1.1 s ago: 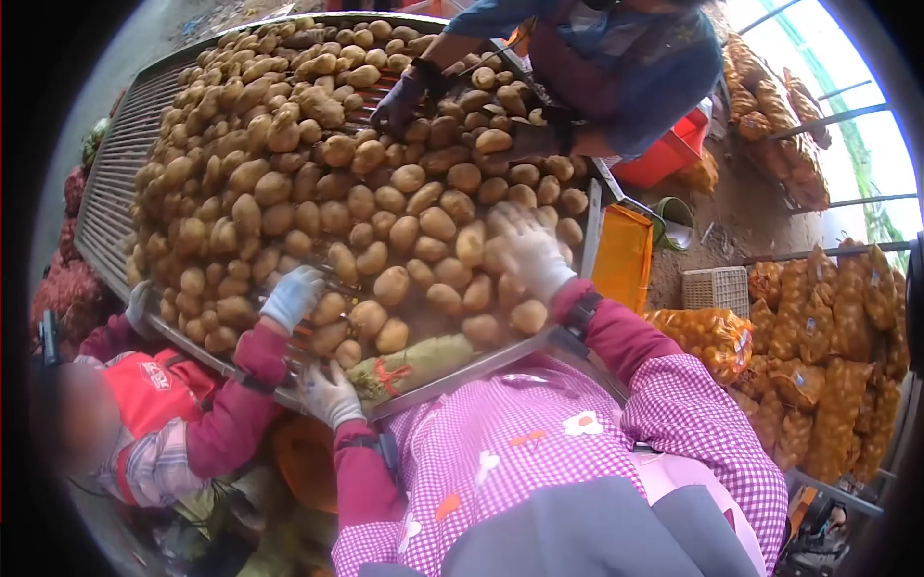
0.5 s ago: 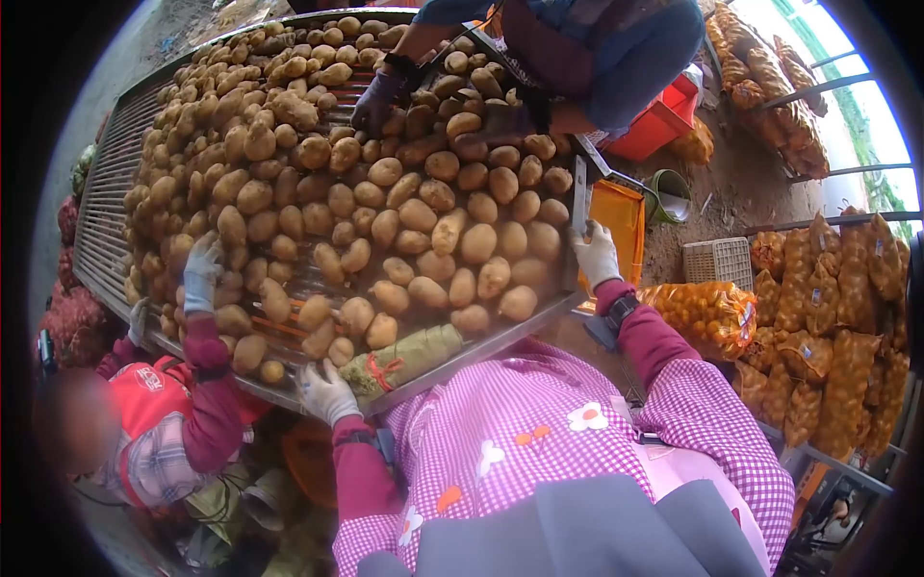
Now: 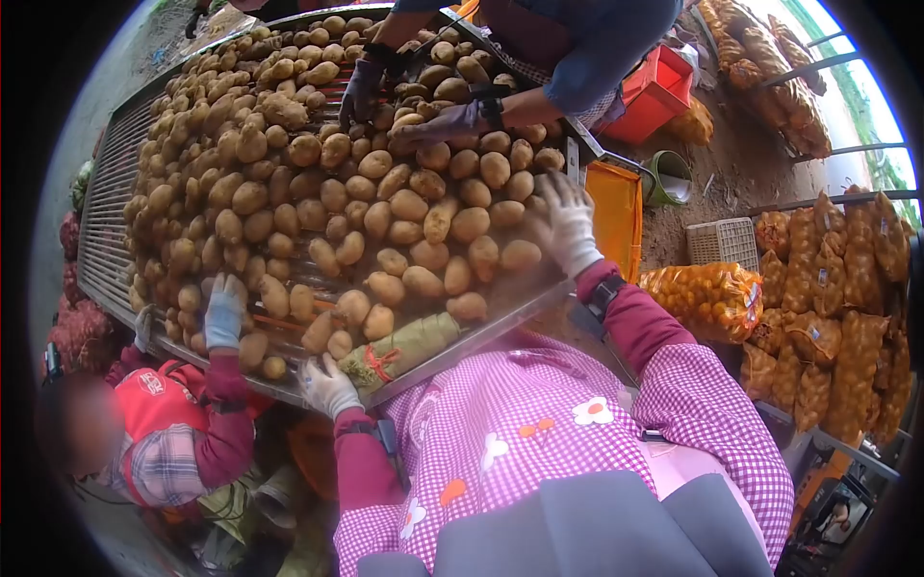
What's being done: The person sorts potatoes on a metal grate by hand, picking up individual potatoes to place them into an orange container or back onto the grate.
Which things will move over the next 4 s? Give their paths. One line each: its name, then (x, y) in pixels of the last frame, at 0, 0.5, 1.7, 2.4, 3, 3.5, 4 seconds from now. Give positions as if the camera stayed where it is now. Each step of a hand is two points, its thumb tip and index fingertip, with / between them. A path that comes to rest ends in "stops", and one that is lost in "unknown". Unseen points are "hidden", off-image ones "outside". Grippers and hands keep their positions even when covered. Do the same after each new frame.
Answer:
metal gate bar: (573, 185) (573, 193) (575, 234) (464, 304) (413, 313) (406, 321) (392, 324)
oblong potato: (466, 307) (466, 307) (499, 276) (377, 328) (363, 367) (370, 357) (379, 353)
left hand: (327, 354)/(315, 358) (313, 357)/(298, 361) (502, 287)/(487, 269) (385, 345)/(372, 335) (366, 369)/(358, 351) (357, 363)/(371, 344) (356, 354)/(393, 314)
right hand: (527, 218)/(541, 178) (562, 206)/(573, 209) (610, 289)/(594, 260) (514, 310)/(501, 291) (438, 308)/(436, 293) (431, 302)/(424, 283) (420, 319)/(412, 305)

